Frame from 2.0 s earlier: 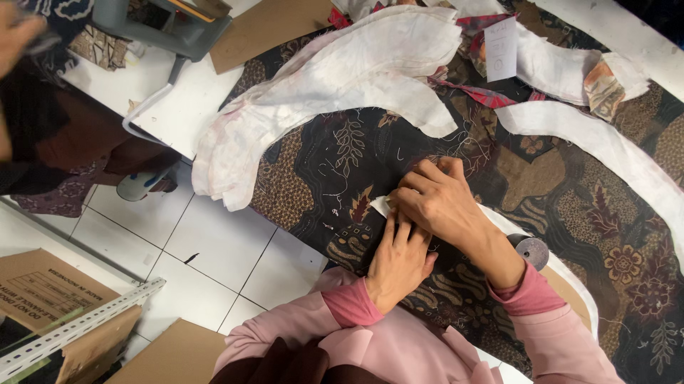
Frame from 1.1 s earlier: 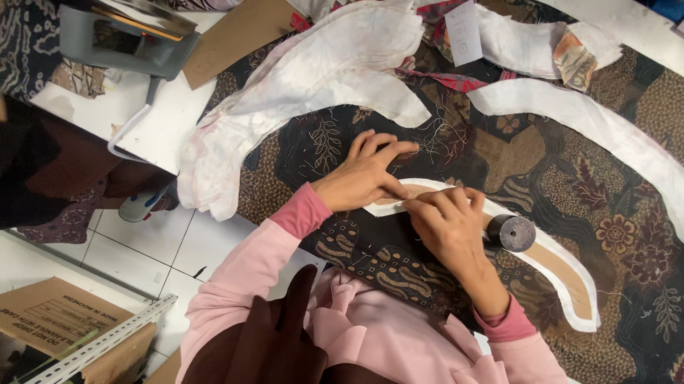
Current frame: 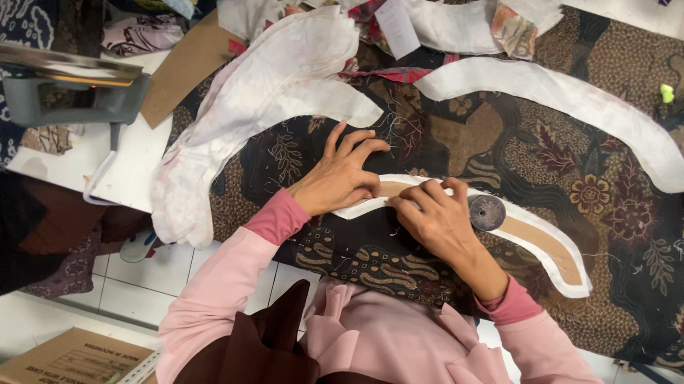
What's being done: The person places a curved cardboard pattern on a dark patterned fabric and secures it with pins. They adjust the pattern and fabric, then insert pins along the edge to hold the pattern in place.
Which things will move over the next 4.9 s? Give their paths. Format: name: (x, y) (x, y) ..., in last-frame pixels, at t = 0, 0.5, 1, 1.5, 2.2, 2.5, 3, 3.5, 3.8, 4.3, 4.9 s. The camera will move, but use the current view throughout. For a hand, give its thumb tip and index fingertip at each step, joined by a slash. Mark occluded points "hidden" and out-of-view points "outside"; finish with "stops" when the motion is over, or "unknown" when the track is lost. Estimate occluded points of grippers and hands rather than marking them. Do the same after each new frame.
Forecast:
curved cardboard pattern: (509, 225) (428, 195) (438, 196) (438, 198) (439, 201) (447, 204) (434, 200) (447, 204) (452, 207) (502, 224) (503, 230)
round dark metal weight: (486, 212) (486, 212) (486, 212) (486, 212) (486, 212) (480, 212) (471, 211) (463, 210) (476, 217) stops
small neon yellow marker: hidden hidden hidden hidden hidden hidden hidden hidden (549, 221) (547, 256) (528, 247)
left hand: (370, 199)/(372, 195) (371, 188)/(407, 194) (400, 195)/(405, 194) (409, 195)/(424, 202) (410, 192)/(428, 208) (416, 210)/(435, 197) (429, 242)/(436, 205) (430, 239)/(439, 206) (429, 237)/(441, 205) (432, 235)/(445, 208) (467, 244)/(449, 197)
right hand: (399, 210)/(395, 199) (425, 217)/(424, 203) (442, 221)/(442, 211) (440, 219)/(439, 209) (435, 222)/(437, 212) (462, 217)/(467, 211) (443, 202)/(450, 194) (467, 196)/(468, 185) (543, 239)/(536, 223) (499, 264)/(544, 245) (475, 260)/(524, 237)

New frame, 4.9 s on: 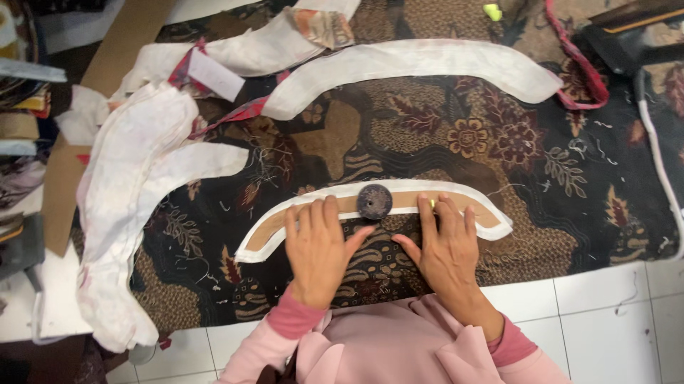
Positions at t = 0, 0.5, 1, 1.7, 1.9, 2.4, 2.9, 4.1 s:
curved cardboard pattern: (400, 199) (396, 204) (367, 207) (357, 206) (356, 204) (332, 204) (321, 205) (353, 203)
round dark metal weight: (374, 201) (371, 205) (300, 210) (294, 207) stops
small neon yellow marker: (433, 203) (432, 207) (430, 206) (432, 205) (426, 187) (323, 198) hidden hidden
left hand: (371, 228)/(332, 195) (383, 221)/(374, 183) (325, 225)/(298, 188) (400, 246)/(400, 206) (404, 244)/(405, 205) (413, 239)/(410, 216) (416, 238)/(414, 214) (420, 238)/(417, 207)
right hand: (395, 236)/(423, 196) (395, 238)/(422, 200) (395, 236)/(421, 199) (430, 225)/(423, 203) (427, 208)/(417, 193) (328, 203)/(324, 194) (317, 204)/(315, 196) (381, 200)/(379, 193)

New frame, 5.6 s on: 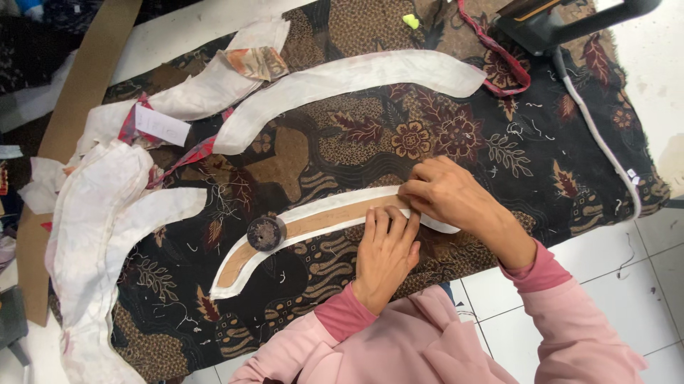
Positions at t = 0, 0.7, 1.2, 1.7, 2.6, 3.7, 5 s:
left hand: (417, 242)/(412, 206) (429, 247)/(429, 208) (432, 246)/(435, 210) (432, 244)/(439, 208) (430, 244)/(441, 207) (425, 219)/(441, 211) (422, 203)/(441, 212)
right hand: (409, 202)/(406, 192) (433, 204)/(429, 194) (442, 209)/(442, 199) (452, 215)/(454, 209) (458, 220)/(459, 214) (470, 226)/(469, 214) (464, 225)/(463, 213)

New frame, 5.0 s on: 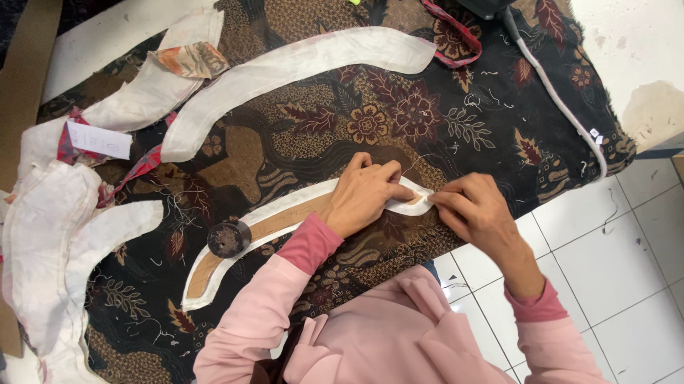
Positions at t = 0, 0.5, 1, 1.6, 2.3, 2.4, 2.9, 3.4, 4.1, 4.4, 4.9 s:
curved cardboard pattern: (294, 217) (270, 225) (264, 228) (382, 188) (359, 195) (357, 196) (326, 207) (316, 211) (309, 211) (300, 216) (353, 195)
left hand: (392, 191)/(412, 198) (397, 189)/(411, 197) (397, 191)/(410, 196) (355, 194)/(371, 193) (354, 195)/(369, 193) (355, 195)/(370, 193) (327, 208)/(334, 206) (313, 210)/(327, 204) (280, 223)/(286, 218) stops
right hand: (436, 208)/(433, 197) (418, 217)/(414, 206) (401, 213)/(399, 203) (390, 209)/(387, 200) (372, 209)/(365, 201) (371, 209)/(362, 202) (359, 212)/(350, 203) (326, 224)/(315, 215) (313, 225)/(304, 219) (294, 236)/(283, 230) (274, 247)/(258, 240)

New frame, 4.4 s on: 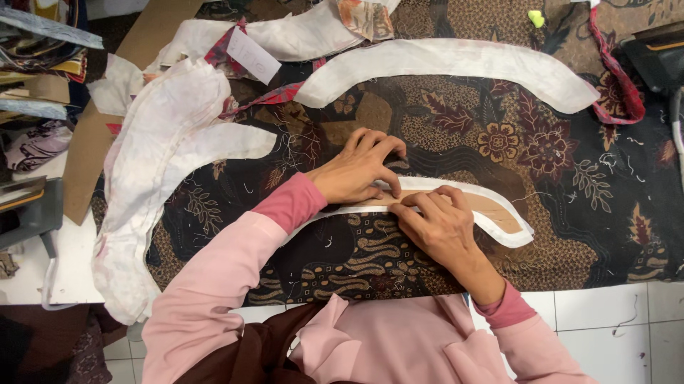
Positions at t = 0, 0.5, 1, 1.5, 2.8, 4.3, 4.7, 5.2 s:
curved cardboard pattern: (390, 198) (452, 200) (449, 200) (398, 200) (398, 175) (397, 164) stops
curved white fabric piece: (406, 182) (406, 182) (406, 182) (406, 182) (401, 205) (424, 218) (443, 120) (449, 48)
left hand: (381, 199)/(392, 196) (381, 201)/(390, 194) (380, 200)/(391, 192) (372, 201)/(378, 180) (282, 245)/(254, 208) (281, 268)/(284, 255) (278, 153)/(280, 143) (314, 71)/(304, 52)
right hand: (399, 216)/(396, 206) (375, 218)/(368, 206) (368, 217)/(361, 206) (481, 200)/(479, 191) (498, 215)/(520, 195) (518, 239)/(509, 232) (605, 126)/(597, 119) (567, 74)/(582, 60)

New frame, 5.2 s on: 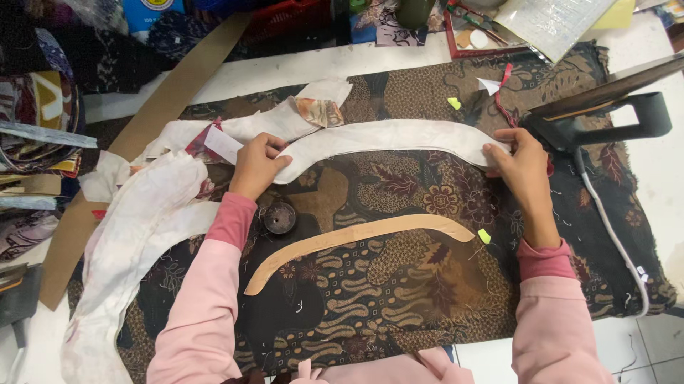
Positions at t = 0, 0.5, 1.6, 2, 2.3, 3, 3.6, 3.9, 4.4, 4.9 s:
curved cardboard pattern: (355, 231) (355, 231) (355, 231) (355, 231) (355, 231) (355, 231) (353, 224) (350, 254) (364, 262) (356, 259)
curved white fabric piece: hidden (108, 247) (49, 304) (117, 333) (316, 279) (360, 256) stops
left hand: (287, 158)/(279, 144) (215, 198)/(197, 180) (128, 197)/(128, 189) (252, 291)/(246, 276) (244, 312)/(242, 302) (272, 276)/(263, 268) (265, 256)/(254, 250) (249, 289)/(245, 279) (373, 318)/(360, 268) (392, 321)/(370, 262)
right hand: (487, 147)/(498, 136) (512, 178)/(530, 172) (424, 217)/(432, 200) (263, 288)/(265, 277) (411, 243)/(414, 243) (464, 253)/(474, 242) (445, 223)/(456, 209) (460, 245)/(461, 236) (453, 257)/(456, 248) (482, 259)/(488, 245)

